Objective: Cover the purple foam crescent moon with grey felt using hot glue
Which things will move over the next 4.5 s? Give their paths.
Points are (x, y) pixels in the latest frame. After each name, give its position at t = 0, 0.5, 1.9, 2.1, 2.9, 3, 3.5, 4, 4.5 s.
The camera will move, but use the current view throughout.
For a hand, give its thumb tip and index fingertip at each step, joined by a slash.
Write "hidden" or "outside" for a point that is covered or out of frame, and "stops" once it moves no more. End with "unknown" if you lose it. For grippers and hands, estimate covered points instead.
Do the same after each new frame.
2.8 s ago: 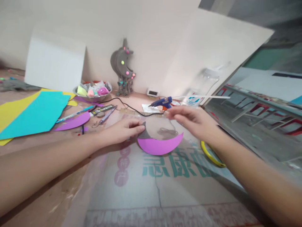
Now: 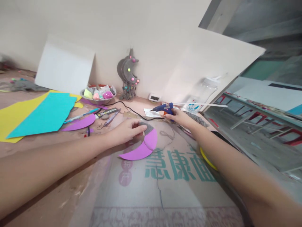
blue hot glue gun: (165, 108) (174, 105) (169, 135) (169, 135) (169, 135) (169, 135) (169, 135) (170, 134) (171, 133)
left hand: (148, 128)/(142, 133) (147, 126)/(140, 131) (144, 124)/(139, 130) stops
right hand: (165, 116)/(167, 113) (169, 110)/(168, 111) (164, 140)/(166, 144) (163, 140)/(164, 143) (163, 140)/(164, 139) (163, 139)/(163, 138) (162, 139)/(162, 137) (163, 138)/(162, 138) (164, 137)/(164, 136)

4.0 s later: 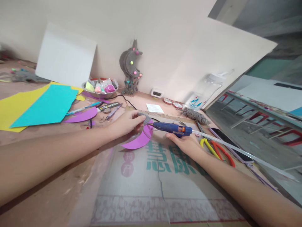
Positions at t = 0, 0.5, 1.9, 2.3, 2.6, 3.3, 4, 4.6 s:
blue hot glue gun: (173, 129) (174, 128) (175, 126) (175, 126) (181, 120) (168, 104) stops
right hand: (166, 133)/(164, 133) (166, 132)/(166, 131) (168, 128)/(166, 126) (168, 128)/(166, 126) (173, 123)/(174, 132) (166, 106)/(167, 107) (170, 113)/(170, 107) (169, 112)/(173, 106)

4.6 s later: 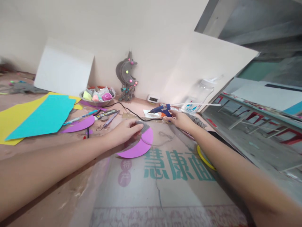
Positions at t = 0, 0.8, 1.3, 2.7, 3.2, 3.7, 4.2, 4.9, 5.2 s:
purple foam crescent partly wrapped in grey: (142, 146) (142, 146) (142, 147) (141, 150) (141, 150) (141, 153) (140, 155) (141, 157) (141, 159)
grey yarn strand: (164, 136) (164, 136) (164, 136) (156, 138) (156, 139) (156, 138) stops
left hand: (143, 127)/(140, 131) (145, 127)/(141, 131) (144, 128)/(140, 132) (144, 130)/(140, 135) (144, 130)/(142, 135) (146, 133)/(141, 138) (147, 134)/(140, 140) (147, 136)/(141, 142) (147, 138)/(140, 142)
right hand: (165, 117)/(169, 111) (169, 117)/(167, 112) (168, 116)/(168, 112) (158, 135)/(157, 138) (156, 140)/(154, 125) (157, 136)/(157, 137) (158, 135)/(158, 137) stops

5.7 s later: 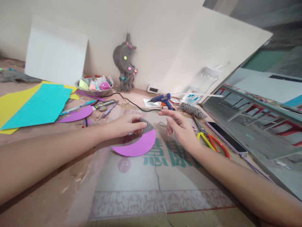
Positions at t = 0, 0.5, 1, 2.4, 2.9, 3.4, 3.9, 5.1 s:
grey yarn strand: (162, 127) (157, 129) (156, 131) (159, 134) (158, 138) (157, 140) (156, 142) (155, 155)
small pink thread snips: (192, 127) (192, 127) (192, 127) (192, 127) (192, 127) (192, 127) (192, 127) (181, 119)
left hand: (147, 126)/(140, 131) (147, 125)/(141, 130) (148, 127)/(140, 131) (149, 127)/(142, 132) (150, 133)/(143, 138) (148, 132)/(140, 137) (149, 133)/(141, 138) (147, 130)/(139, 134)
right hand: (167, 118)/(161, 113) (156, 128)/(156, 123) (156, 128)/(157, 129) (156, 129)/(152, 127) (155, 129)/(155, 134) (153, 130)/(153, 134) (151, 132)/(151, 134) (184, 121)/(182, 121)

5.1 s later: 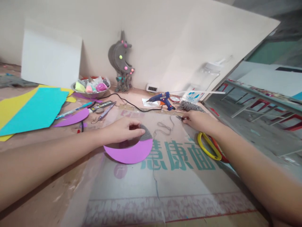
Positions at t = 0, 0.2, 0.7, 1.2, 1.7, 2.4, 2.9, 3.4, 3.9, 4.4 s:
small pink thread snips: (181, 118) (181, 113) (167, 120) (157, 133) (154, 133) (152, 135) stops
right hand: (184, 121)/(183, 120) (185, 119)/(182, 118) (167, 123)/(164, 116) (158, 136)/(153, 128) (157, 136)/(153, 129) (156, 137)/(152, 130) (155, 137)/(152, 131) (156, 136)/(152, 129) (154, 138)/(150, 131) (154, 138)/(150, 132)

